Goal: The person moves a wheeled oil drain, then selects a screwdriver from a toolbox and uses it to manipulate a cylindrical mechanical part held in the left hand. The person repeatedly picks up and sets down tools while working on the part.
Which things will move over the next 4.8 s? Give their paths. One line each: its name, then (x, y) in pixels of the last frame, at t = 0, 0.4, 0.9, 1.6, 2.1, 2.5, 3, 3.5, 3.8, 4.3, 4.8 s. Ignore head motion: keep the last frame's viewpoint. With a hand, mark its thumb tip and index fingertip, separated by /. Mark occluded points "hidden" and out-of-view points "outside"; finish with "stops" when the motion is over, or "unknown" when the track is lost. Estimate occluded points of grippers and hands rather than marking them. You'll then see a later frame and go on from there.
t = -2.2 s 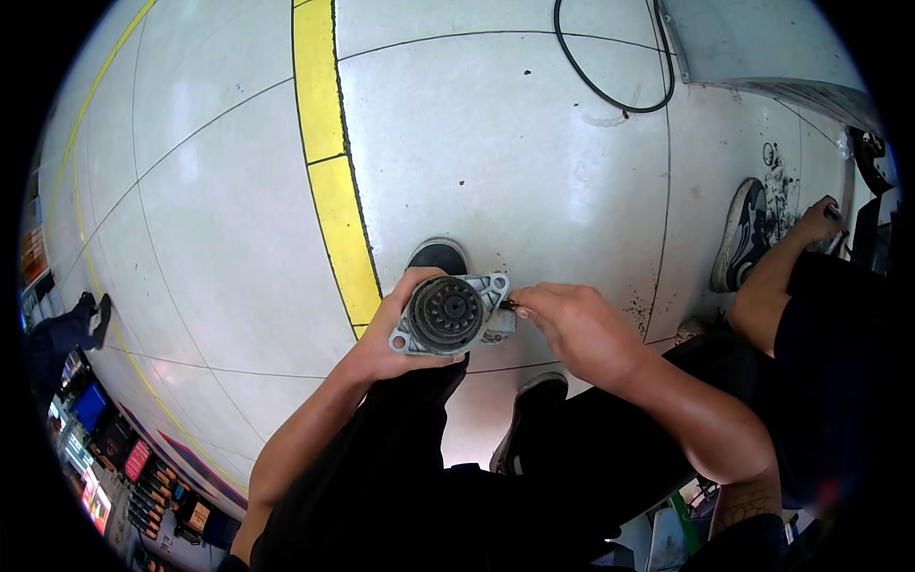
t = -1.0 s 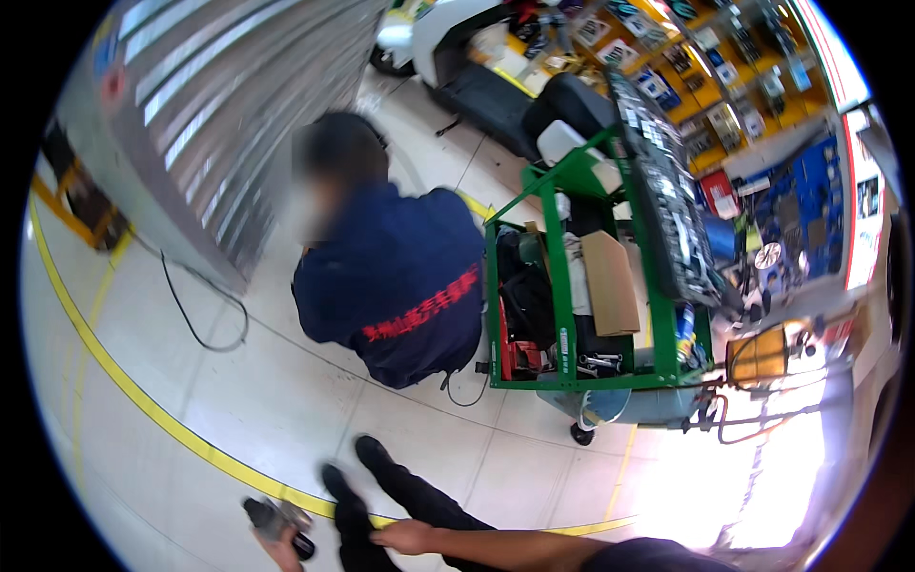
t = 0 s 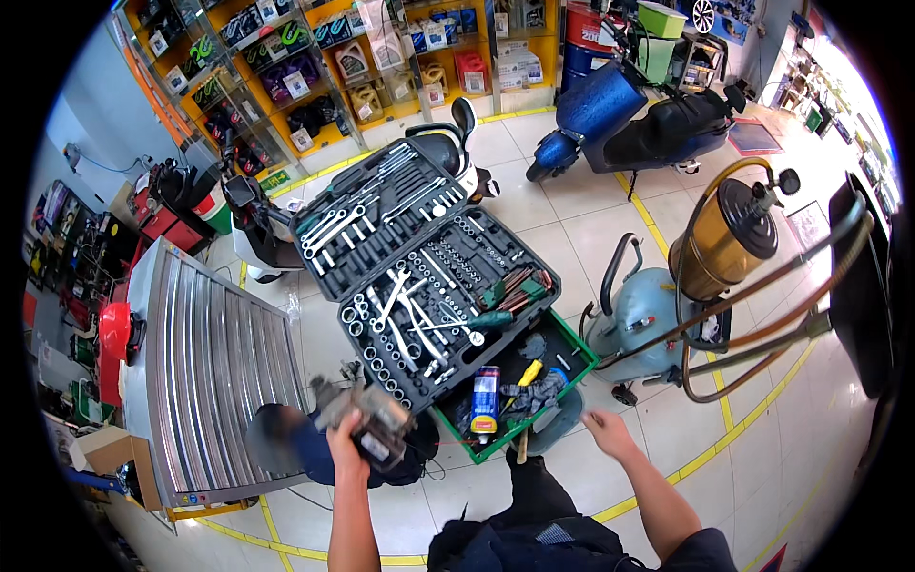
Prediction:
metal starter motor: (366, 419) (405, 327) (400, 324) (403, 274) stops
copper-colored hex key: hidden (545, 303) (543, 306) (486, 307) (486, 314) (487, 313) (485, 313) (483, 319) (483, 318) hidden hidden
left hand: (355, 414)/(351, 395) (389, 331)/(388, 327) (385, 357)/(383, 369) (472, 292)/(471, 297) (493, 306)/(495, 308) (479, 313)/(477, 319) (468, 321)/(462, 322) stops
right hand: (582, 421)/(585, 421) (540, 307)/(542, 308) (539, 310)/(537, 309) (483, 332)/(479, 313) (483, 337)/(479, 314) (480, 338)/(479, 317) (477, 338)/(479, 320) (500, 310)/(508, 301) (508, 307)/(514, 301) stops

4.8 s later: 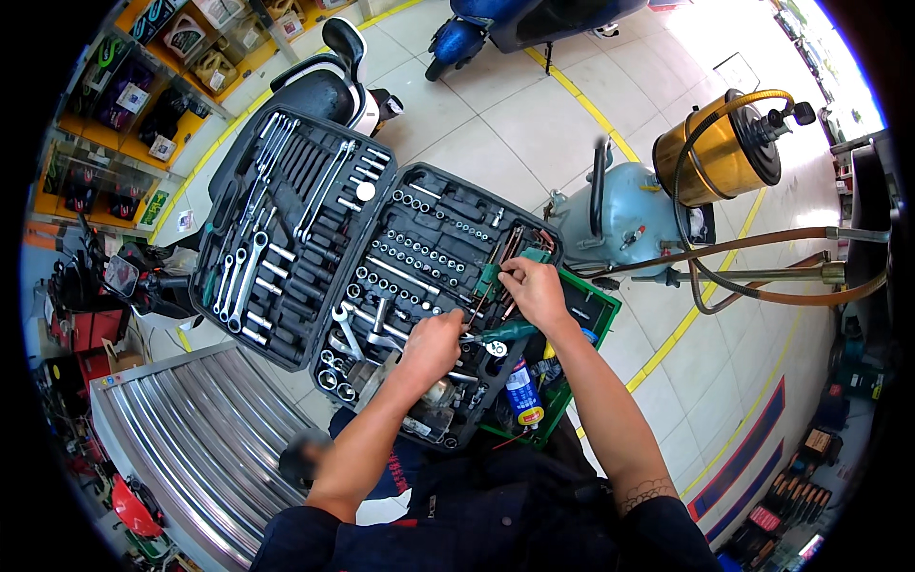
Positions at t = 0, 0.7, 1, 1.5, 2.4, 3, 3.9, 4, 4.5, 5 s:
left hand: (459, 329)/(452, 330) (462, 343)/(460, 332) (462, 342)/(463, 333) (463, 335)/(457, 329) (468, 337)/(465, 334) (475, 335)/(472, 334) (471, 335)/(471, 333) (472, 334)/(469, 331) (479, 286)/(472, 281) (464, 294)/(467, 291)
right hand: (502, 278)/(505, 269) (504, 282)/(507, 272) (503, 283)/(507, 273) (497, 294)/(501, 271) (493, 261)/(505, 270) (496, 261)/(508, 273) (493, 262)/(505, 274) (494, 260)/(505, 272) (486, 279)/(487, 269) (482, 283)/(489, 268)

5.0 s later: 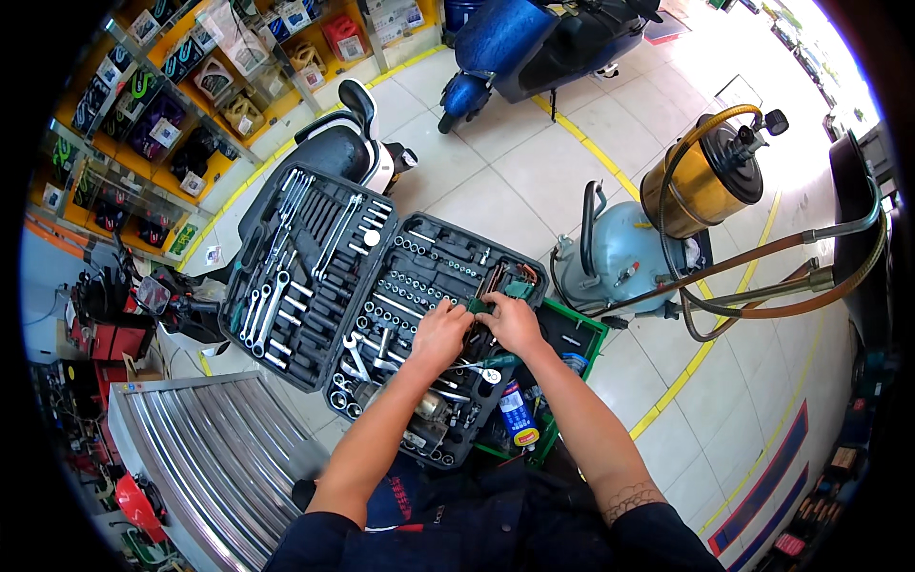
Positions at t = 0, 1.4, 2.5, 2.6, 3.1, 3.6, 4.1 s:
metal starter motor: (427, 416) (427, 416) (427, 416) (427, 416) (427, 416) (427, 416) (408, 408)
copper-colored hex key: hidden (486, 494) (514, 521) (537, 492) (592, 463) (632, 436) (555, 442)
left hand: (461, 329)/(463, 326) (505, 513)/(498, 515) (492, 558)/(484, 552) (473, 533)/(452, 522) (388, 409)/(411, 363) (395, 419)/(412, 377) (388, 413)/(361, 413)
right hand: (478, 319)/(485, 306) (493, 494)/(496, 494) (516, 521)/(517, 520) (533, 490)/(533, 488) (653, 434)/(653, 437) (626, 431)/(626, 432) (554, 437)/(554, 439)

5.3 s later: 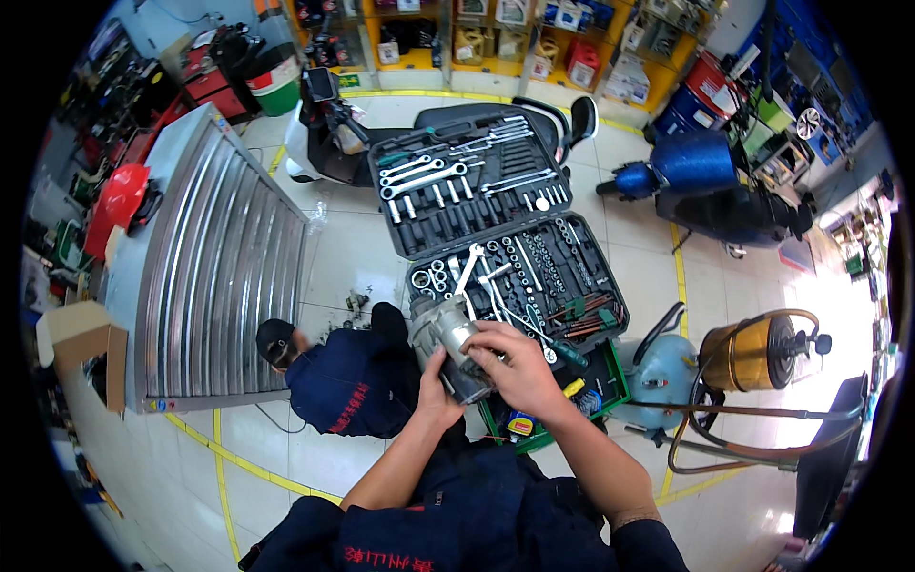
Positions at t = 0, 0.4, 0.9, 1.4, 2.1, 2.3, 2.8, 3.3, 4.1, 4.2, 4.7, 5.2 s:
metal starter motor: (453, 347) (441, 416) (465, 474) (492, 478) (491, 476) (483, 484) (479, 514) (481, 512) (488, 497) stops
copper-colored hex key: (486, 356) (506, 405) (498, 455) (518, 467) (528, 456) (547, 451) (555, 503) (543, 494) (537, 478) stops
left hand: (438, 346)/(458, 337) (410, 406)/(453, 396) (432, 456)/(461, 446) (456, 460)/(495, 452) (462, 465)/(495, 452) (476, 486)/(456, 448) (507, 526)/(465, 483) (508, 513)/(439, 473) (508, 503)/(447, 463) (509, 502)/(449, 462) stops
right hand: (475, 351)/(469, 342) (516, 405)/(505, 402) (509, 449)/(503, 451) (525, 469)/(516, 463) (535, 457)/(526, 453) (550, 455)/(542, 459) (563, 510)/(558, 503) (551, 501)/(545, 495) (550, 482)/(548, 481) (549, 484)/(548, 481) (548, 485)/(548, 482) (549, 476)/(566, 472)

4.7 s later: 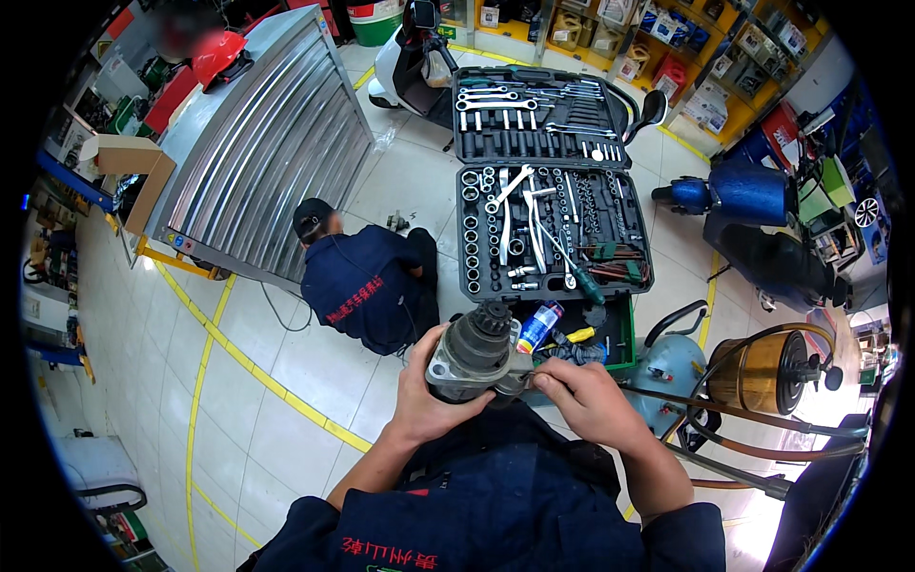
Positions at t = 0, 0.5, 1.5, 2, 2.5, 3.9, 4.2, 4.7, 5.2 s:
metal starter motor: (479, 359) (479, 357) (481, 358) (477, 366) (479, 381) (484, 433) (483, 441) stops
copper-colored hex key: (528, 376) (532, 372) (536, 380) (530, 390) (529, 407) (548, 454) stops
left hand: (488, 395)/(445, 324) (493, 397)/(449, 322) (494, 403)/(451, 325) (492, 412)/(452, 330) (490, 426)/(456, 343) (479, 473)/(480, 388) (469, 481)/(480, 398) stops
right hand: (536, 382)/(536, 384) (539, 375)/(558, 377) (541, 388)/(559, 384) (529, 393)/(563, 390) (523, 415)/(558, 405) (556, 453)/(554, 446) (547, 462)/(549, 456) stops

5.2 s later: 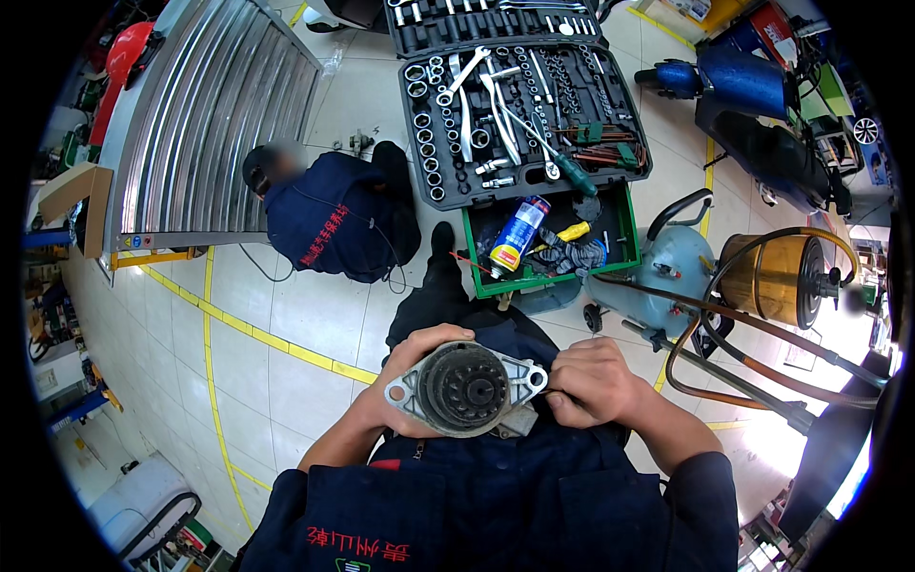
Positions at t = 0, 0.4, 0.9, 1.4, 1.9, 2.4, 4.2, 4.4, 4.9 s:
metal starter motor: (466, 389) (468, 390) (471, 387) (477, 380) (479, 380) (478, 375) (382, 208) (369, 197) (349, 245)
copper-colored hex key: (542, 393) (543, 399) (545, 404) (542, 397) (543, 396) (559, 391) (617, 185) (620, 212) (608, 178)
left hand: (461, 427)/(457, 331) (461, 427)/(459, 332) (464, 425)/(461, 331) (469, 426)/(472, 327) (468, 429)/(476, 329) (467, 424)/(476, 325) (371, 199)/(396, 199) (362, 185)/(379, 188) (341, 230)/(353, 232)
right hand: (546, 393)/(554, 388) (549, 393)/(561, 390) (551, 402)/(565, 404) (546, 395)/(578, 396) (542, 397)/(585, 390) (558, 394)/(586, 374) (613, 185)/(613, 186) (617, 216)/(613, 218) (609, 173)/(608, 173)

